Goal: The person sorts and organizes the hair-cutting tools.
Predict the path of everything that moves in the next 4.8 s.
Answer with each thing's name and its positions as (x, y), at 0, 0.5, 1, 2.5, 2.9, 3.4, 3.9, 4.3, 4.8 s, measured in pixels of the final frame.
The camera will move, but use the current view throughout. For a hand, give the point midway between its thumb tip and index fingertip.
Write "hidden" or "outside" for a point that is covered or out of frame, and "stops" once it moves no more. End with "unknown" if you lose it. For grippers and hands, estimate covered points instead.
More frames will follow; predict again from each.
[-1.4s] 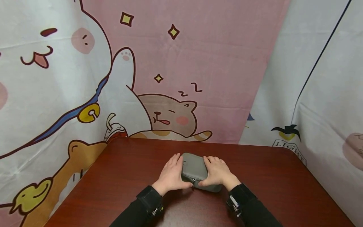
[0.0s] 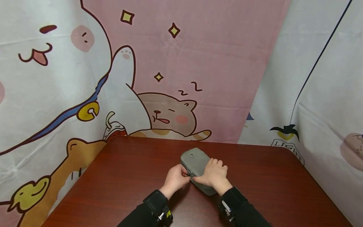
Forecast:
left hand: (189, 177) (189, 176) (188, 176) (179, 174) (176, 173) stops
right hand: (205, 170) (205, 171) (205, 171) (206, 172) (207, 173) (208, 174) (209, 173) (206, 174) (194, 173)

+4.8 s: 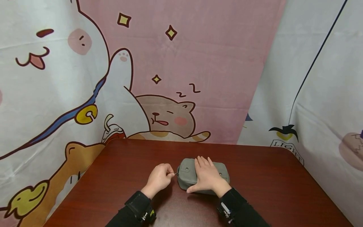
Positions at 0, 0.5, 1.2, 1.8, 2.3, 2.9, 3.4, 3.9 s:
left hand: (174, 176) (175, 177) (175, 177) (175, 175) (177, 172) (181, 170) (183, 169) (179, 168)
right hand: (193, 175) (194, 174) (194, 175) (194, 180) (195, 183) (197, 185) (197, 185) (194, 182)

